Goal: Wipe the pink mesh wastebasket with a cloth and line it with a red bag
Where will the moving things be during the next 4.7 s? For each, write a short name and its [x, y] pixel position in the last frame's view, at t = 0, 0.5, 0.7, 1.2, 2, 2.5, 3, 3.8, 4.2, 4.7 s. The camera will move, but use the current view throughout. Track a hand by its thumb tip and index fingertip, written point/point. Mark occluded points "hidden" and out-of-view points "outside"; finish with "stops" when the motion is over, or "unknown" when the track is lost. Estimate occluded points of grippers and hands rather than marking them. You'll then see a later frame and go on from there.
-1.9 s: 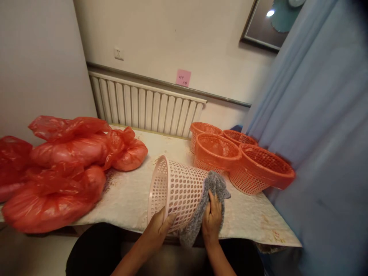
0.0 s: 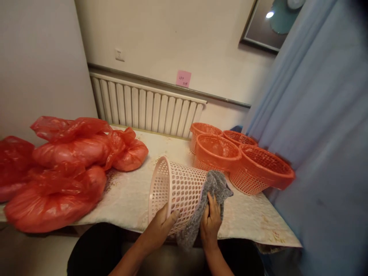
gray cloth: [206, 202] [184, 194] [190, 199] [207, 203] [184, 199] [208, 201] [205, 203] [198, 198] [204, 204] [184, 191]
left hand: [179, 208]/[183, 198] [176, 212]/[181, 201] [178, 216]/[182, 206] [179, 207]/[183, 196] [178, 208]/[180, 197] [180, 223]/[185, 211] [176, 197]/[177, 185] [178, 212]/[180, 200] [178, 214]/[182, 201] [178, 219]/[181, 203]
right hand: [207, 206]/[207, 192] [180, 192]/[172, 178] [194, 180]/[188, 170] [215, 192]/[212, 181] [185, 181]/[178, 170] [215, 183]/[210, 175] [203, 203]/[201, 189] [202, 178]/[196, 171] [210, 196]/[208, 184] [178, 196]/[168, 181]

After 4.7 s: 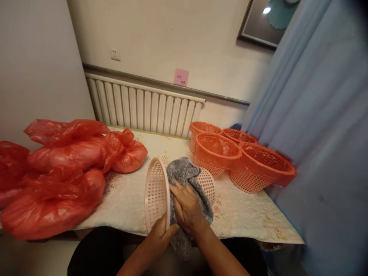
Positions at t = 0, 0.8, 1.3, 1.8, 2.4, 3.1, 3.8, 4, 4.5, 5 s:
pink mesh wastebasket: [175, 196] [173, 194] [179, 200] [182, 201] [183, 202] [179, 197] [180, 197] [181, 197] stops
gray cloth: [185, 193] [182, 193] [186, 198] [186, 202] [187, 203] [198, 195] [184, 202] [181, 201] [204, 196] [187, 199]
left hand: [179, 222]/[182, 205] [174, 184]/[176, 175] [174, 198]/[176, 186] [179, 207]/[181, 192] [179, 212]/[181, 198] [174, 201]/[176, 192] [171, 205]/[175, 193] [171, 207]/[174, 195] [170, 208]/[173, 200] [169, 210]/[174, 201]
right hand: [179, 198]/[168, 183] [179, 184]/[172, 173] [182, 196]/[175, 183] [182, 203]/[175, 188] [183, 203]/[176, 189] [203, 183]/[199, 173] [174, 213]/[167, 195] [176, 196]/[168, 180] [209, 180]/[205, 171] [181, 214]/[172, 197]

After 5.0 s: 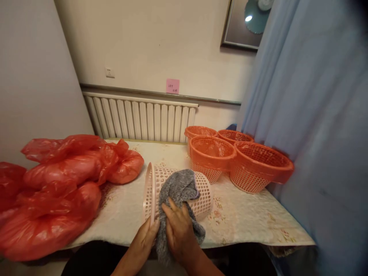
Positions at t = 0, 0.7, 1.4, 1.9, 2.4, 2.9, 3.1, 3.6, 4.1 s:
gray cloth: [178, 204] [174, 205] [202, 209] [171, 204] [191, 210] [201, 209] [201, 209] [206, 218] [211, 223]
left hand: [159, 217]/[167, 207] [163, 206]/[164, 194] [164, 207]/[166, 197] [163, 215]/[168, 201] [164, 227]/[168, 215] [162, 213]/[167, 204] [162, 208]/[168, 202] [162, 212]/[166, 205] [161, 216]/[165, 216]
right hand: [173, 220]/[162, 204] [172, 196]/[164, 184] [209, 195]/[204, 186] [169, 213]/[157, 198] [194, 185]/[188, 178] [207, 192]/[202, 183] [208, 195]/[203, 185] [217, 199]/[214, 191] [214, 191]/[213, 189]

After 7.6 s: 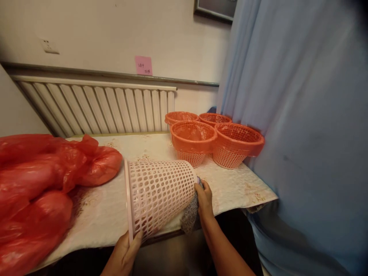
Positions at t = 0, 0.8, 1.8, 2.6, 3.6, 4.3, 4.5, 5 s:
pink mesh wastebasket: [159, 195] [158, 197] [157, 197] [160, 196] [159, 202] [162, 206] stops
gray cloth: [190, 211] [148, 198] [181, 192] [152, 201] [149, 207] [152, 202] [151, 204] [153, 210]
left hand: [146, 228]/[153, 230] [144, 229]/[151, 222] [142, 212]/[147, 204] [143, 220]/[149, 210] [141, 211]/[140, 192] unknown
right hand: [197, 185]/[198, 180] [136, 215]/[126, 195] [181, 175]/[175, 167] [142, 227]/[131, 214] [141, 199]/[128, 189] [142, 223]/[131, 206] [141, 209]/[129, 197] [138, 195]/[127, 188]

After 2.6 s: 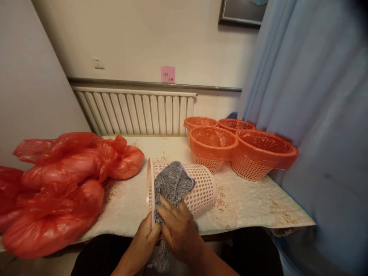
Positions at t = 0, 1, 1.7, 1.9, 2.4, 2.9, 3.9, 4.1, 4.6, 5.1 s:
pink mesh wastebasket: [179, 196] [179, 202] [181, 206] [182, 207] [182, 209] [180, 209] [182, 203] [182, 201] [177, 196] [178, 198]
gray cloth: [173, 199] [171, 205] [174, 201] [172, 202] [174, 209] [194, 206] [178, 196] [176, 197] [206, 195] [208, 201]
left hand: [164, 217]/[169, 208] [163, 207]/[162, 190] unknown
right hand: [164, 223]/[154, 208] [163, 196]/[153, 185] [165, 218]/[156, 201] [164, 205]/[154, 192] [161, 192]/[153, 184] [192, 183]/[184, 173] [169, 218]/[159, 202] [166, 202]/[156, 187] [205, 180]/[200, 169] [210, 192]/[206, 179]

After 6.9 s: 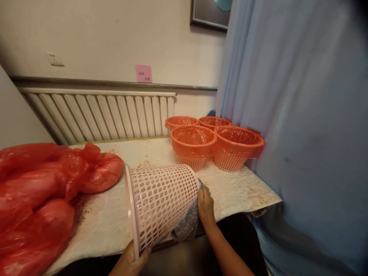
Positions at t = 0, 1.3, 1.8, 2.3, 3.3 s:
gray cloth: [190, 218] [199, 204] [177, 188] [155, 198] [188, 202]
right hand: [201, 189]/[198, 182] [196, 183]/[194, 173] [165, 205]/[158, 191] [148, 217]/[140, 201] [190, 182]/[186, 173]

